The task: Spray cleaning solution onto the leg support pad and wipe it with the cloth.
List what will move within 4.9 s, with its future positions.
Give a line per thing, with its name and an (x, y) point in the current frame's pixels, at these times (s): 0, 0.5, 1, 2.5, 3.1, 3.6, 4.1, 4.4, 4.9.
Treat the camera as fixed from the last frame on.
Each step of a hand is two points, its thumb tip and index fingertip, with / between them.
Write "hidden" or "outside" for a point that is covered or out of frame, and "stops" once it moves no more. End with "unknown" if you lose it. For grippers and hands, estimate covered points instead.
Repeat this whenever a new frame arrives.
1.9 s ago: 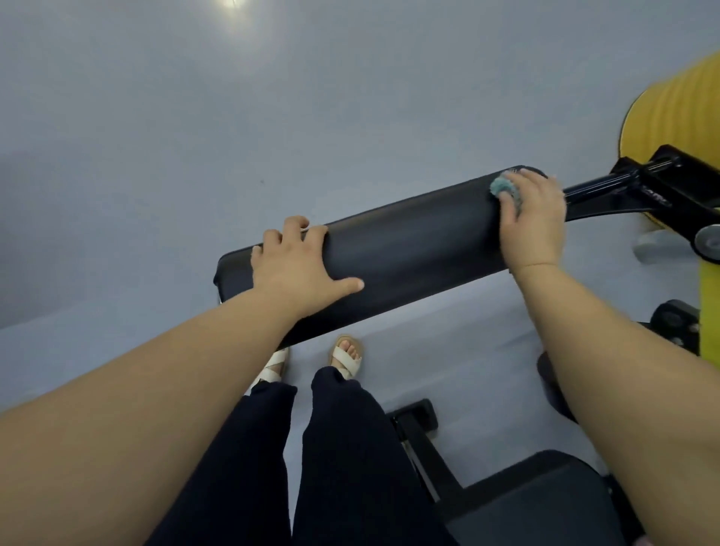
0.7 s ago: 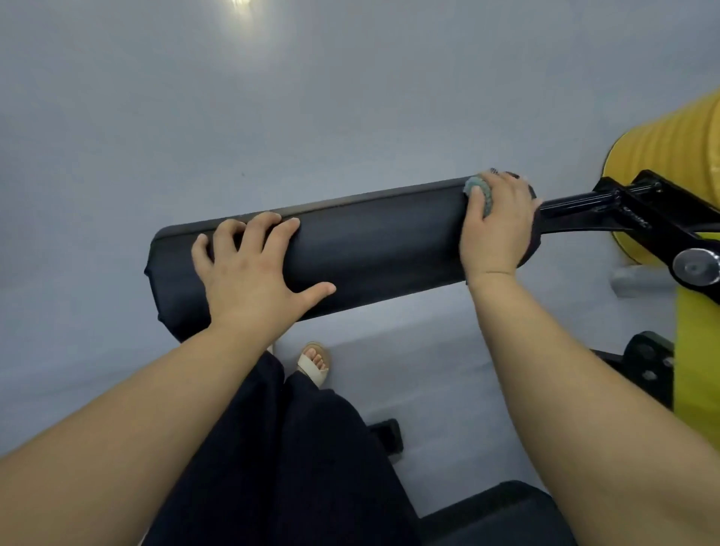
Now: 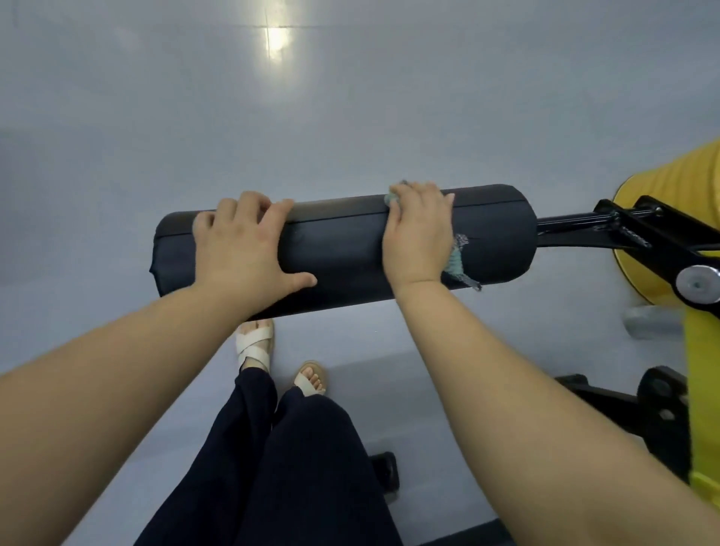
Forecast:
teal cleaning cloth: (450, 253) (477, 206) (481, 207) (399, 205) (295, 235) (262, 270) (375, 205) (249, 264) (389, 202)
black cylindrical leg support pad: (343, 250) (344, 253) (342, 254) (364, 252) (365, 252) (361, 254) (359, 250) (365, 253) (359, 250)
left hand: (316, 270)/(289, 196) (303, 298)/(284, 227) (285, 315)/(276, 251) (176, 262)/(155, 229) (160, 271)/(146, 233) (183, 304)/(165, 278) (194, 245)/(153, 225) (191, 298)/(163, 270) (192, 231)/(158, 210)
right hand: (397, 199)/(393, 195) (481, 213)/(481, 194) (483, 219)/(474, 205) (406, 212)/(402, 196) (316, 240)/(300, 229) (145, 243)/(151, 225) (373, 200)/(370, 195) (130, 231)/(122, 202) (386, 197)/(382, 197)

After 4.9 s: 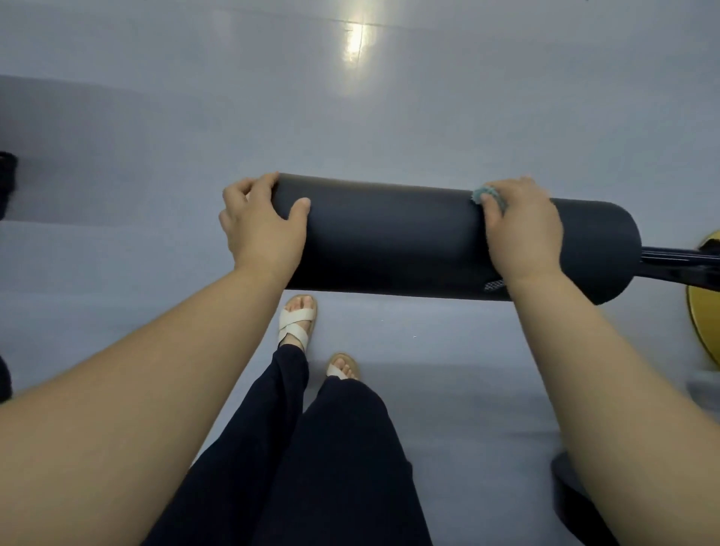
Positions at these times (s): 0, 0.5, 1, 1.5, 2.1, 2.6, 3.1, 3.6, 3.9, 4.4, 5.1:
teal cleaning cloth: (489, 198) (304, 185) (457, 242) (601, 220) (601, 233) (394, 210) (562, 276) (606, 207) (527, 244) (596, 204) (416, 213)
black cylindrical leg support pad: (452, 240) (457, 242) (456, 244) (446, 244) (429, 243) (432, 244) (429, 244) (428, 242) (425, 243) (432, 243) (450, 244)
left hand: (300, 192)/(270, 167) (301, 229)/(260, 199) (341, 252)/(323, 186) (425, 245)/(415, 189) (396, 272)/(397, 218) (375, 305)/(389, 261) (401, 273)/(386, 199) (394, 279)/(380, 209) (371, 293)/(376, 231) (364, 299)/(379, 253) (276, 214)/(257, 188)
right hand: (489, 192)/(481, 193) (291, 174)/(293, 172) (390, 175)/(391, 181) (601, 219)/(592, 212) (604, 238)/(591, 228) (400, 212)/(397, 200) (517, 202)/(510, 205) (603, 199)/(591, 199) (470, 175)/(464, 171) (605, 200)/(590, 196) (435, 222)/(422, 203)

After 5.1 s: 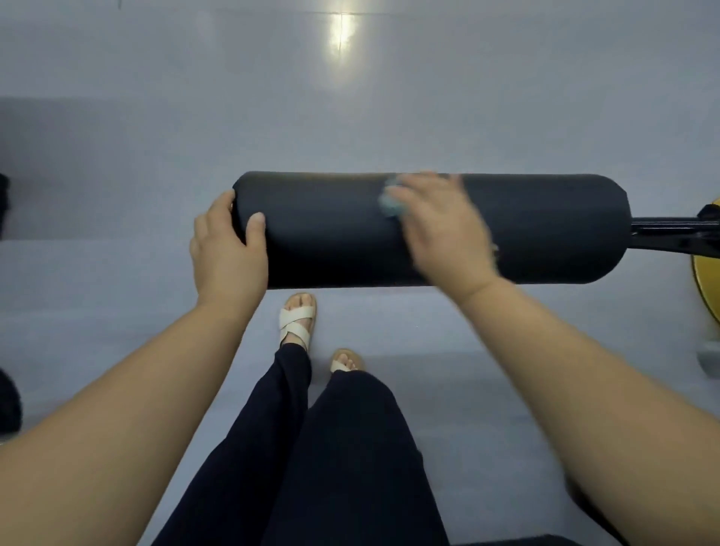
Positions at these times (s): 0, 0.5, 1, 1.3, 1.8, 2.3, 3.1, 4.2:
teal cleaning cloth: (394, 200) (328, 237) (459, 208) (350, 227) (556, 196) (482, 214) (585, 201) (418, 232)
black cylindrical leg support pad: (431, 230) (431, 229) (432, 226) (441, 231) (425, 233) (413, 232) (407, 231) (426, 231)
left hand: (250, 213)/(230, 188) (247, 235)/(247, 207) (267, 262)/(241, 237) (260, 239)/(237, 218) (398, 275)/(396, 202) (393, 255)/(391, 169) (361, 298)/(374, 236) (248, 240)/(230, 202)
right hand: (413, 208)/(398, 190) (246, 209)/(245, 198) (463, 218)/(458, 201) (250, 187)/(248, 171) (555, 201)/(557, 182) (494, 224)/(486, 201) (595, 199)/(588, 184) (345, 180)/(341, 173)

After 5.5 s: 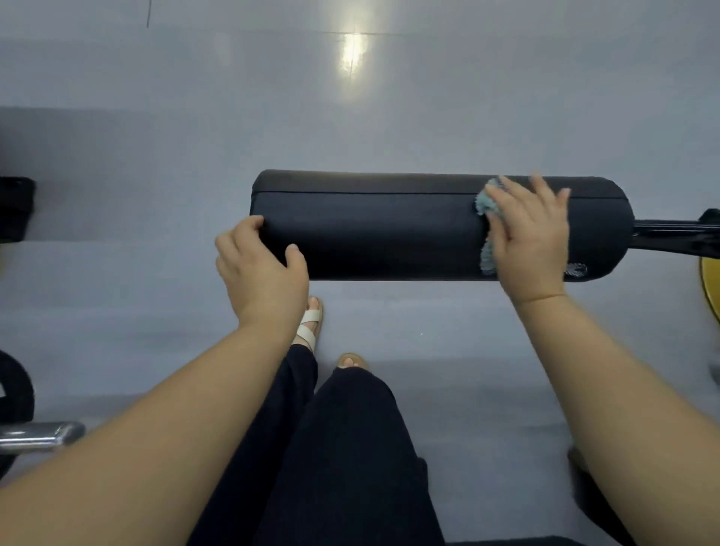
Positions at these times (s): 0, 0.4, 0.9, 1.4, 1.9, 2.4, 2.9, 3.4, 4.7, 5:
teal cleaning cloth: (491, 206) (461, 247) (568, 199) (582, 215) (406, 194) (441, 233) (438, 205) (330, 215) (515, 237) (522, 194)
black cylindrical leg support pad: (441, 226) (431, 227) (412, 228) (413, 227) (429, 226) (442, 225) (442, 224) (443, 224) (425, 226) (421, 226)
left hand: (286, 242)/(256, 217) (371, 241)/(364, 186) (418, 242)/(400, 175) (372, 299)/(392, 239) (351, 255)/(347, 218) (276, 218)/(277, 200) (269, 213)/(265, 197) (269, 217)/(274, 199) (401, 235)/(400, 175) (400, 254)/(402, 191)
right hand: (497, 205)/(493, 188) (384, 213)/(378, 202) (567, 199)/(563, 190) (587, 207)/(578, 190) (412, 201)/(406, 191) (368, 180)/(364, 169) (441, 214)/(434, 195) (303, 219)/(289, 203) (449, 183)/(443, 176) (526, 200)/(518, 185)

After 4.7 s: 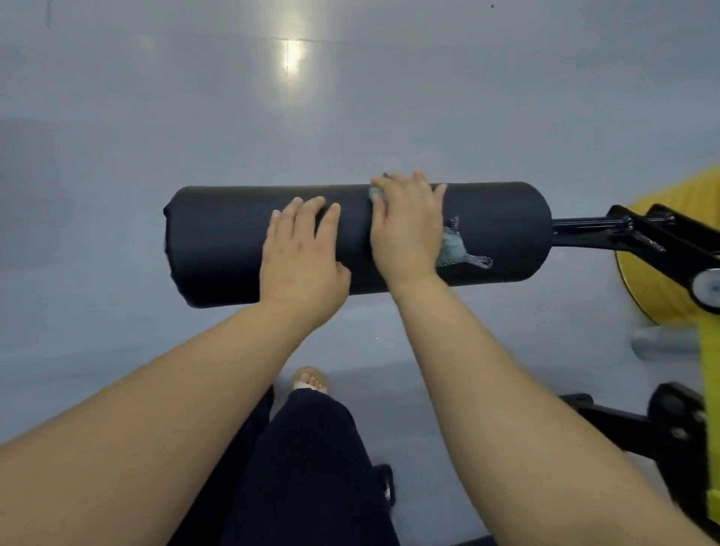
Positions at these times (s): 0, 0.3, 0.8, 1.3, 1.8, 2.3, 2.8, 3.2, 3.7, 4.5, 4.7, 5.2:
teal cleaning cloth: (448, 244) (451, 202) (396, 232) (505, 198) (393, 231) (449, 249) (288, 205) (456, 191) (528, 211) (240, 213) (230, 206) (299, 230)
black cylindrical leg support pad: (359, 240) (356, 239) (357, 241) (354, 240) (358, 238) (362, 236) (367, 235) (353, 238) (345, 240) (375, 237) stops
left hand: (334, 250)/(328, 189) (336, 270)/(331, 205) (319, 329)/(321, 266) (317, 275)/(307, 215) (285, 303)/(294, 240) (264, 291)/(259, 251) (233, 261)/(227, 227) (296, 267)/(284, 219) (323, 278)/(321, 224) (300, 252)/(284, 212) (262, 193)/(256, 165) (302, 182)/(317, 164)
right hand: (380, 194)/(375, 186) (454, 208)/(447, 193) (317, 183)/(309, 179) (507, 190)/(497, 183) (301, 203)/(293, 190) (386, 196)/(380, 190) (294, 204)/(286, 195) (459, 186)/(454, 178) (528, 219)/(523, 202) (313, 209)/(302, 181) (316, 226)/(325, 192) (320, 251)/(330, 210)

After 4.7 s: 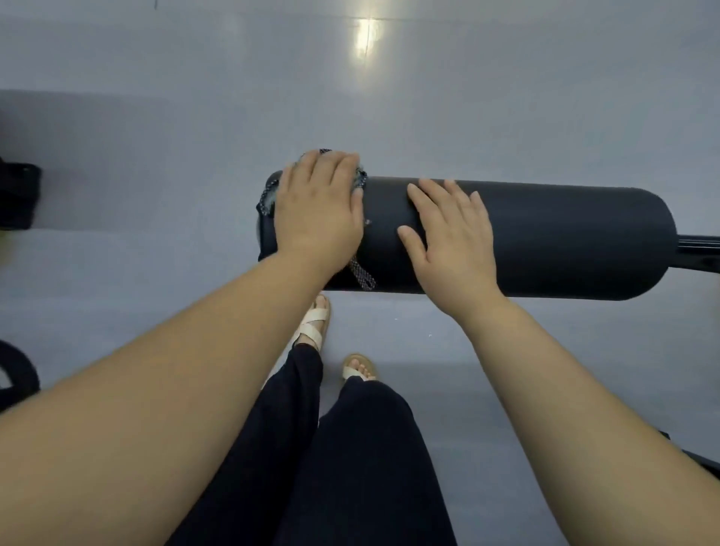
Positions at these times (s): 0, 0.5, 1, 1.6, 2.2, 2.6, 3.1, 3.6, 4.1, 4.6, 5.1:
teal cleaning cloth: (319, 194) (383, 223) (398, 200) (437, 206) (296, 192) (261, 226) (263, 165) (272, 290) (444, 217) (540, 198) (412, 187)
black cylindrical leg support pad: (467, 236) (468, 233) (467, 237) (463, 237) (473, 238) (452, 233) (449, 238) (446, 235) (462, 238) (457, 236) (467, 237)
left hand: (354, 183)/(348, 153) (393, 174)/(409, 155) (426, 246)/(434, 212) (460, 270)/(444, 229) (265, 191)/(278, 168) (259, 234)/(267, 238) (268, 159)/(269, 151) (260, 261)/(275, 251) (420, 208)/(460, 214) (324, 229)/(313, 180) (276, 226)/(266, 195)
right hand: (405, 221)/(414, 185) (404, 247)/(418, 205) (457, 232)/(473, 184) (486, 231)/(480, 192) (319, 231)/(331, 188) (313, 229)/(328, 203) (308, 229)/(326, 201) (306, 230)/(326, 202) (426, 217)/(452, 180) (526, 187)/(527, 180) (392, 192)/(387, 185)

